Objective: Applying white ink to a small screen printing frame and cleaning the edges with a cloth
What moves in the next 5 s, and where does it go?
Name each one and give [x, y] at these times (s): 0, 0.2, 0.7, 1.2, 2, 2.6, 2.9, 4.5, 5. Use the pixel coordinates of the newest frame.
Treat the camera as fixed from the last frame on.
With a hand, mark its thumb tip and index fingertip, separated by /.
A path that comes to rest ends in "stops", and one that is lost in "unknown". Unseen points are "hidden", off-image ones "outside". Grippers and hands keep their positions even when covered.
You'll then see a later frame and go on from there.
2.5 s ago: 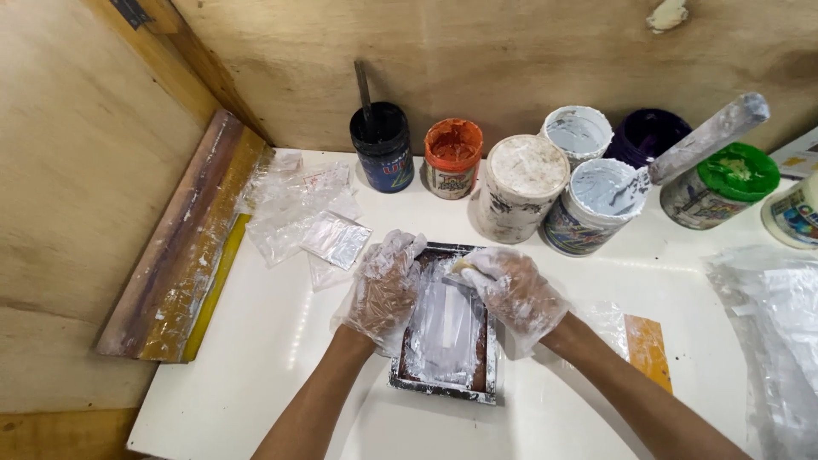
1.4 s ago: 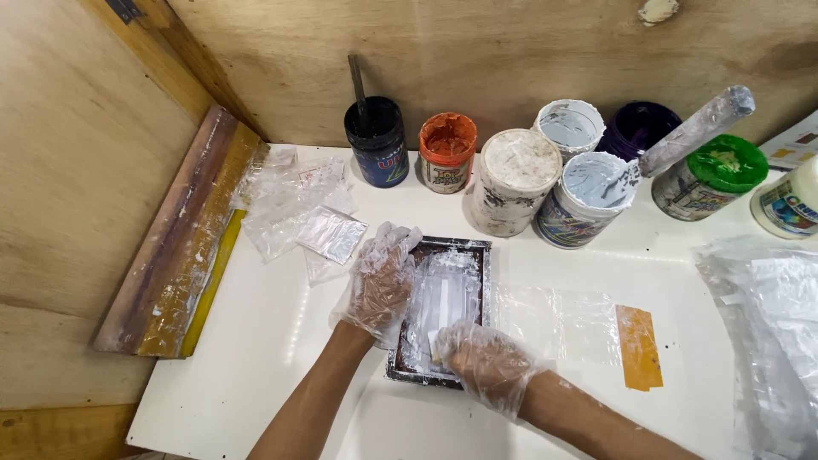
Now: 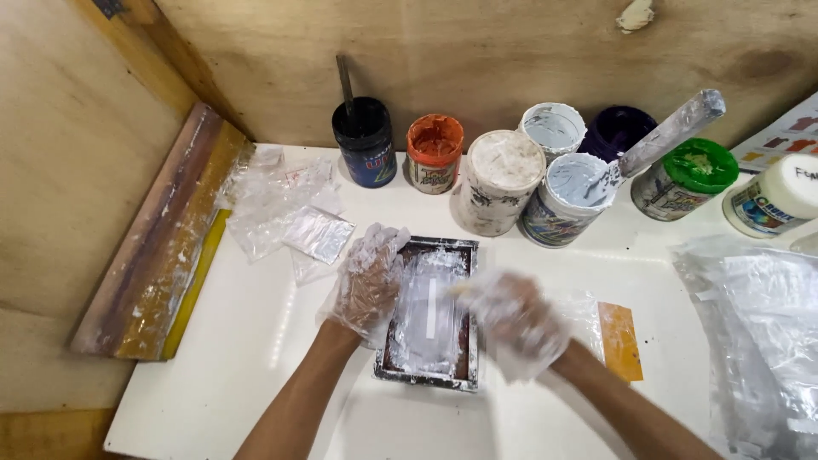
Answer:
small black screen printing frame: [429, 313] [429, 314] [431, 309] [427, 302] [351, 256] [374, 265] [459, 323] [490, 312] [487, 312]
small ink-covered squeegee: [461, 290] [499, 259] [507, 261] [510, 261] [529, 268] [622, 250] [607, 254] [517, 270] [513, 272]
left hand: [398, 263]/[404, 229] [399, 259]/[403, 231] [413, 256]/[376, 239] [411, 251]/[392, 260] [324, 225]/[316, 225] [347, 234]/[337, 233] [417, 264]/[410, 267] [449, 255]/[430, 243] [455, 286]/[437, 246]
right hand: [517, 334]/[482, 288] [500, 290]/[490, 263] [512, 255]/[514, 262] [517, 256]/[517, 265] [535, 252]/[529, 259] [604, 238]/[600, 259] [607, 240]/[604, 265] [524, 297]/[534, 259] [540, 294]/[529, 264]

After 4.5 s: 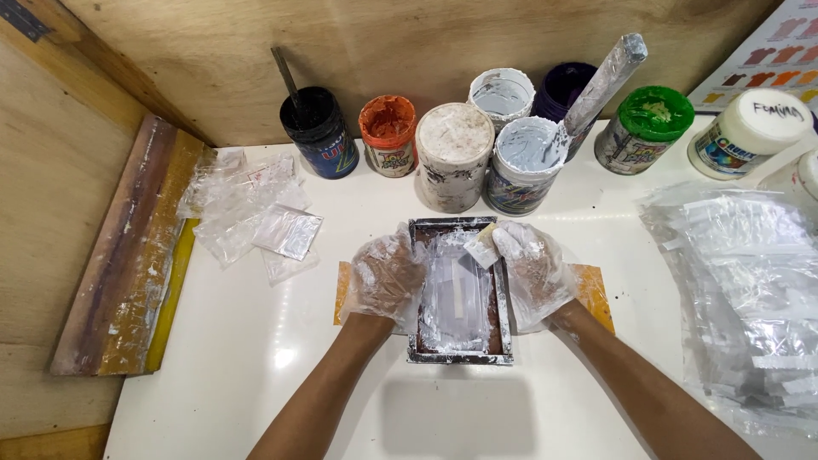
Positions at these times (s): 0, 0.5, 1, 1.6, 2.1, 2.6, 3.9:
small ink-covered squeegee: [483, 247] [473, 250] [452, 243] [453, 280] [450, 249] [453, 318] [456, 315]
left hand: [411, 240]/[391, 231] [425, 270]/[404, 232] [408, 238]/[387, 229] [426, 252]/[401, 228] [415, 251]/[396, 229] [411, 249]/[392, 232] [411, 272]/[402, 242]
right hand: [494, 273]/[497, 234] [501, 268]/[488, 239] [458, 243]/[454, 256] [461, 283]/[455, 291] [460, 261]/[465, 265] [451, 326]/[464, 338] [460, 319]/[465, 338]

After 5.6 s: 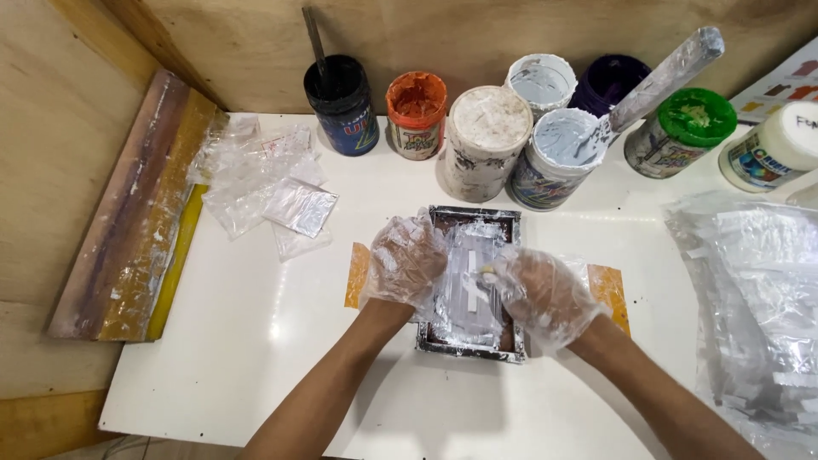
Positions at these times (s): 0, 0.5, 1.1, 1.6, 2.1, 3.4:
small black screen printing frame: [472, 284] [468, 285] [471, 284] [475, 283] [388, 247] [345, 217]
small ink-covered squeegee: [486, 275] [469, 316] [542, 234] [544, 240] [558, 243] [463, 295]
left hand: [427, 226]/[415, 215] [436, 229]/[416, 222] [416, 245]/[406, 232] [413, 224]/[399, 216] [359, 194]/[341, 205] [302, 205]/[298, 205]
right hand: [521, 305]/[496, 294] [469, 302]/[465, 316] [563, 225]/[542, 233] [558, 234]/[557, 241] [569, 234]/[571, 246] [452, 270]/[449, 281]

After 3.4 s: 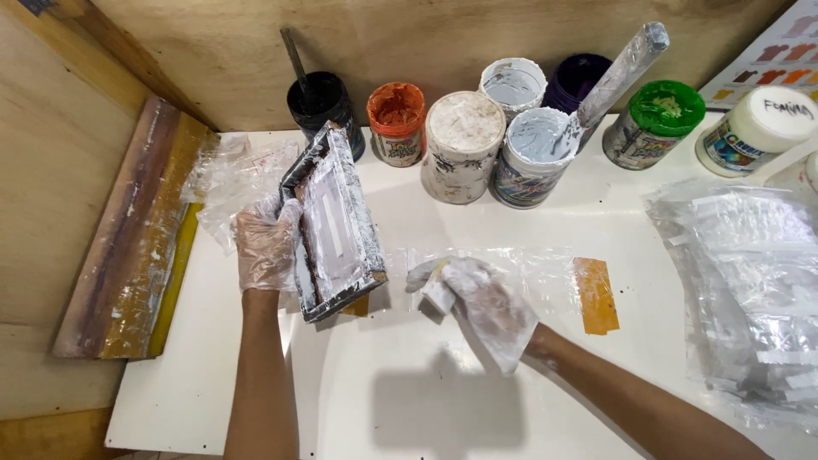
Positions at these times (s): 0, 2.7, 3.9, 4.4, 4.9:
small black screen printing frame: [334, 225] [515, 289] stops
small ink-covered squeegee: [438, 291] [546, 232] [509, 257] [504, 310] [534, 260]
left hand: [291, 215]/[287, 216] [462, 238]/[460, 217] [489, 244]/[478, 208] [475, 237]/[474, 210] [480, 242]/[484, 210]
right hand: [427, 268]/[425, 279] [578, 244]/[567, 222] [510, 266]/[505, 277] [523, 312]/[517, 321] [536, 269]/[534, 269]

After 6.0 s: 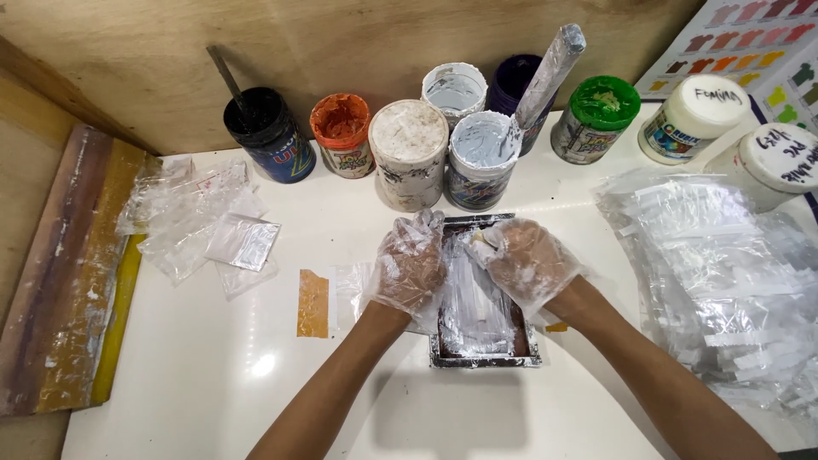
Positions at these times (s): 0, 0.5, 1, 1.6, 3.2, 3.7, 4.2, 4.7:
small black screen printing frame: [482, 291] [484, 290] [480, 291] [484, 289] [536, 272] [561, 290] [469, 403] [455, 408]
small ink-covered squeegee: [478, 243] [468, 284] [489, 327] [478, 235] [542, 197] [555, 198] [393, 366] [376, 389]
left hand: [445, 245]/[441, 216] [448, 253]/[445, 217] [435, 243]/[437, 216] [441, 243]/[438, 213] [393, 294]/[400, 227] [389, 290]/[397, 221] [386, 288]/[398, 223] [379, 246]/[379, 244]
right hand: [486, 256]/[492, 263] [482, 295]/[488, 310] [508, 334]/[480, 323] [498, 239]/[490, 246] [576, 210]/[579, 209] [587, 216]/[583, 213] [474, 393]/[454, 345] [464, 376]/[420, 320]

